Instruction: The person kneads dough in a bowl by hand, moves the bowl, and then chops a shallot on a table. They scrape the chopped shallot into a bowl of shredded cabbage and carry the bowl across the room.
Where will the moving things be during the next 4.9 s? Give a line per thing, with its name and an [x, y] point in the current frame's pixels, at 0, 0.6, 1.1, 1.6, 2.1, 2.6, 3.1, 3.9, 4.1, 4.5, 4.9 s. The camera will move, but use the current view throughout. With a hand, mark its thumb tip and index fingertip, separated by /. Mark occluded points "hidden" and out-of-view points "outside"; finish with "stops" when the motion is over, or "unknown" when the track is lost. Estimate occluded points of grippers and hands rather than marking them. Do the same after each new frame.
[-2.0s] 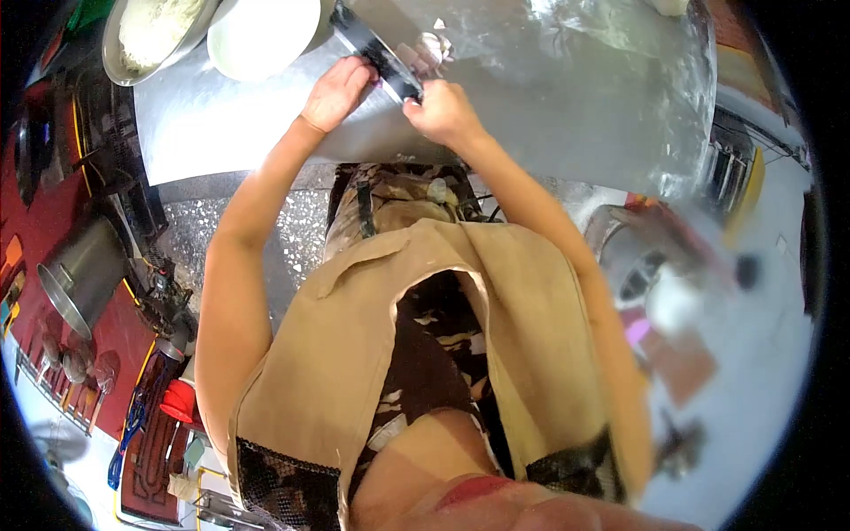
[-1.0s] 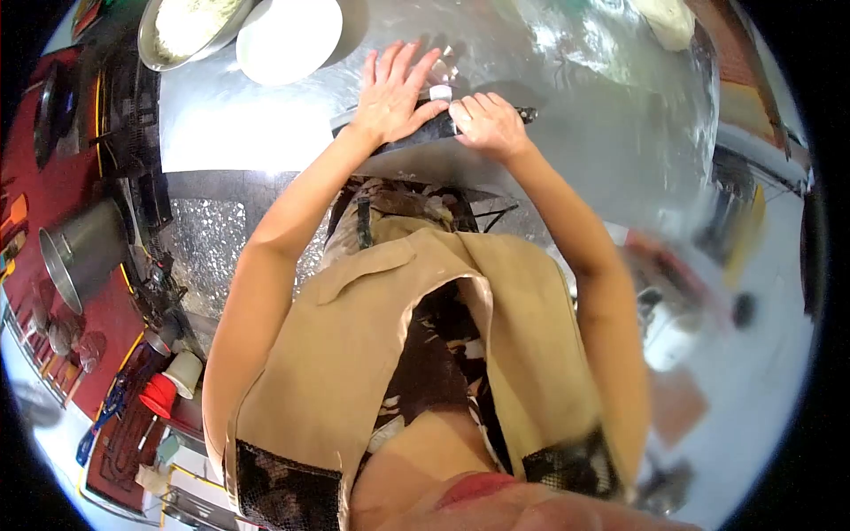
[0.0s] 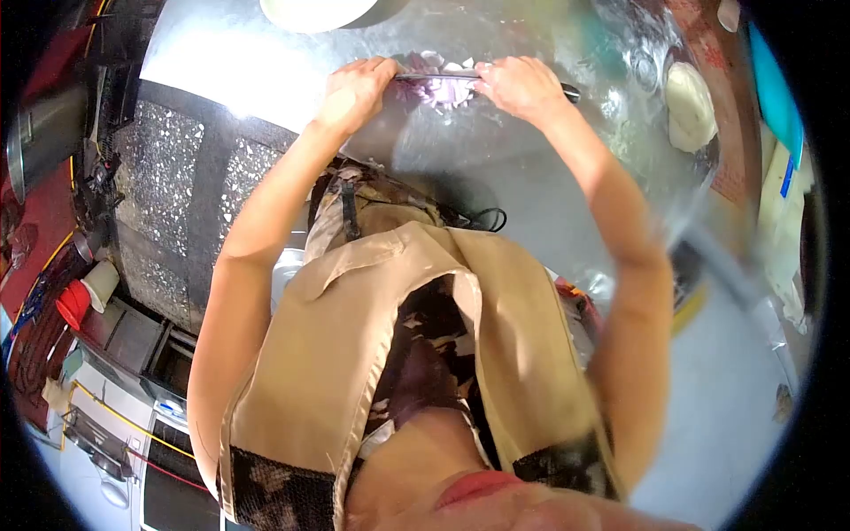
black cleaver: [458, 77] [458, 78] [449, 89] [444, 89] [444, 89] [452, 80] [464, 52] [447, 75] [447, 83] [441, 84] [431, 82]
left hand: [378, 80]/[388, 73] [373, 71]/[382, 64] [378, 81]/[386, 77] [378, 77]/[381, 78] [374, 69]/[382, 65] [378, 54]/[389, 51] [390, 19]/[405, 17] [382, 47]/[392, 45] [379, 47]/[390, 45] [376, 43]/[388, 39] [362, 46]/[376, 43]
right hand: [480, 82]/[485, 78] [466, 81]/[475, 76] [462, 91]/[470, 82] [457, 93]/[464, 89] [454, 97]/[461, 96] [465, 83]/[470, 85] [473, 60]/[481, 59] [459, 89]/[464, 86] [461, 96]/[464, 92] [445, 94]/[457, 94] [436, 98]/[446, 96]

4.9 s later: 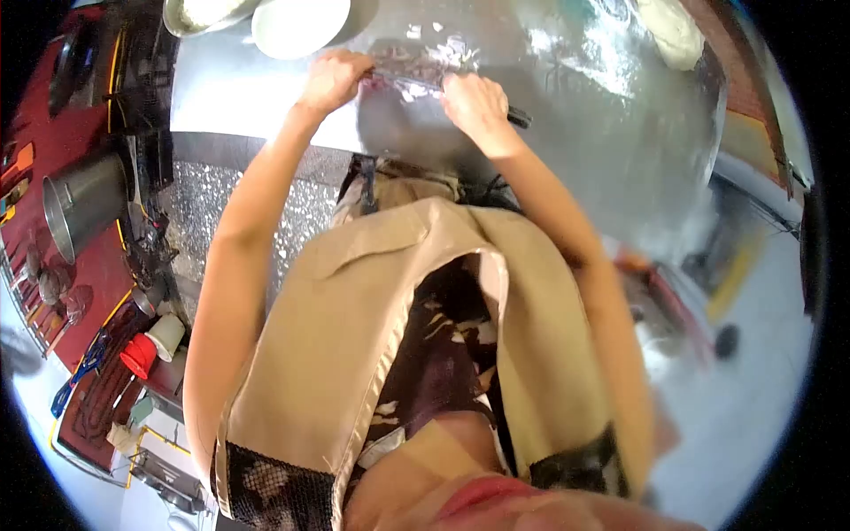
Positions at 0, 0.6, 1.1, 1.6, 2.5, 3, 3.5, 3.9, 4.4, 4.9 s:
black cleaver: [436, 88] [428, 82] [424, 92] [445, 80] [447, 75] [468, 70] [446, 92] [444, 93] [429, 96] [463, 70]
left hand: [360, 72]/[372, 65] [361, 82]/[364, 76] [353, 77]/[359, 72] [374, 65]/[386, 59] [383, 35]/[391, 27] [415, 31]/[423, 22] [380, 60]/[397, 53] [379, 63]/[392, 56] [365, 72]/[374, 66] [393, 50]/[403, 45]
right hand: [445, 101]/[454, 97] [448, 98]/[449, 100] [443, 98]/[443, 101] [457, 89]/[465, 84] [460, 80]/[464, 84] [478, 79]/[485, 82] [466, 110]/[466, 111] [458, 106]/[460, 108] [449, 109]/[450, 113] [481, 77]/[483, 76]

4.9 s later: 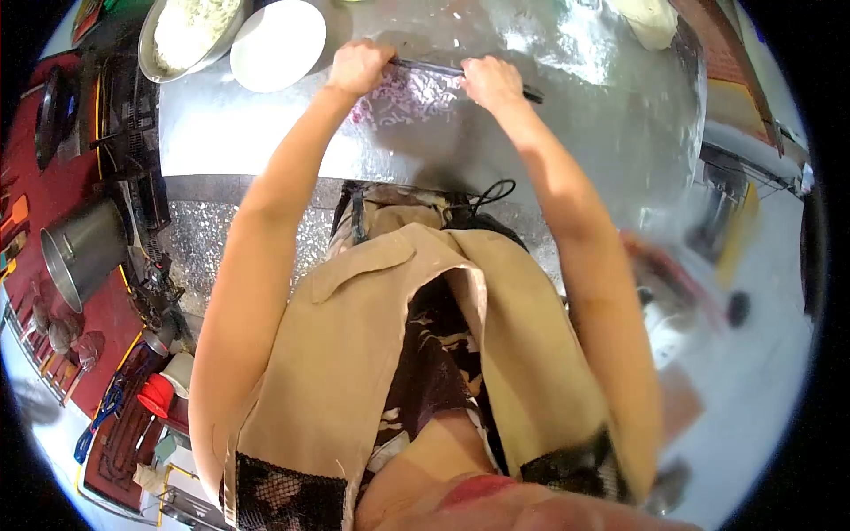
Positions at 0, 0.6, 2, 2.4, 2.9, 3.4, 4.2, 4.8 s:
black cleaver: [450, 72] [443, 91] [461, 60] [448, 92] [452, 109] [448, 78] [411, 97] [409, 91]
left hand: [378, 60]/[387, 54] [367, 90]/[376, 86] [412, 84]/[414, 82] [375, 112]/[382, 106] [384, 114]/[392, 108] [377, 61]/[384, 52] [362, 59]/[371, 54] [357, 70]/[367, 65]
right hand: [469, 77]/[472, 76] [466, 96]/[465, 99] [483, 65]/[489, 52] [467, 101]/[471, 94] [464, 124]/[475, 120] [460, 86]/[468, 86] [425, 120]/[433, 121] [426, 121]/[432, 120]

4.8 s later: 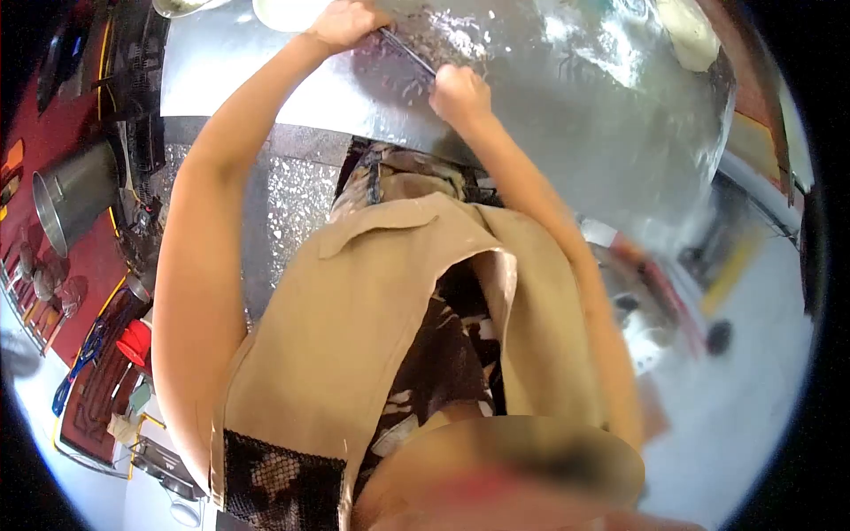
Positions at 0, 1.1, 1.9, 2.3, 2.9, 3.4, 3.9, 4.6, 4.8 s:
black cleaver: [424, 65] [442, 75] [499, 126] [499, 46] [442, 77] [433, 98] [438, 113] outside outside
chopped purple shallot: [416, 56] [416, 56] [409, 57] [411, 47] [409, 80] [419, 78] [427, 76] outside outside
left hand: [373, 37]/[384, 33] [392, 40]/[405, 11] [452, 52]/[449, 34] [429, 56]/[456, 81] [405, 94]/[341, 37] [426, 106]/[419, 41] [438, 107]/[442, 33] outside outside
right hand: [436, 97]/[443, 97] [459, 96]/[469, 104] [530, 118]/[512, 166] [500, 54]/[502, 79] [473, 101]/[474, 82] [443, 135]/[452, 131] [428, 121]/[418, 141] [330, 20]/[333, 26] [302, 18]/[306, 25]

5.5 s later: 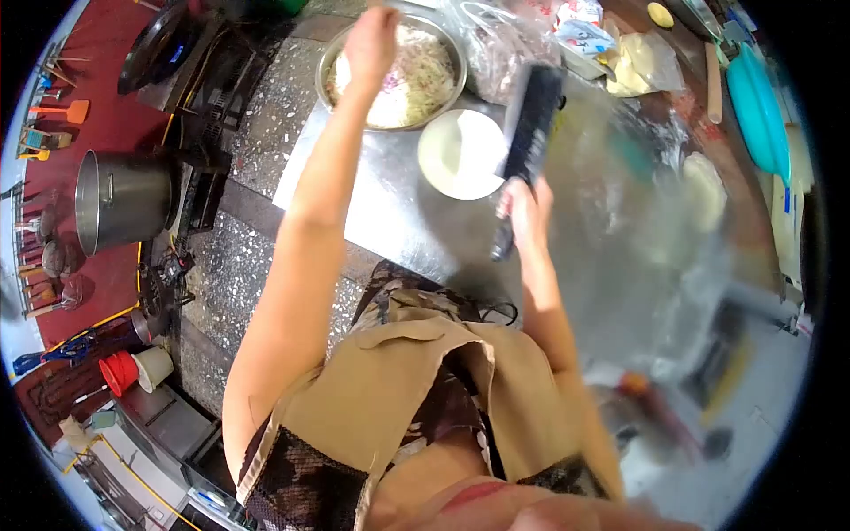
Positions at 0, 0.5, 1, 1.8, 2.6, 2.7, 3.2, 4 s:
black cleaver: [527, 153] [570, 198] [570, 198] hidden hidden hidden hidden hidden
chopped purple shallot: [397, 77] [397, 77] [397, 77] [298, 59] outside outside outside hidden
metal bowl of shredded cabbage: [393, 73] [393, 73] [393, 73] [291, 55] outside outside outside hidden
left hand: [396, 17]/[389, 13] [341, 32]/[358, 35] [378, 54]/[393, 46] [267, 49]/[278, 39] outside outside outside unknown
right hand: [512, 181]/[515, 176] [463, 155]/[471, 124] [443, 87]/[464, 67] [380, 73]/[385, 78] outside outside outside outside

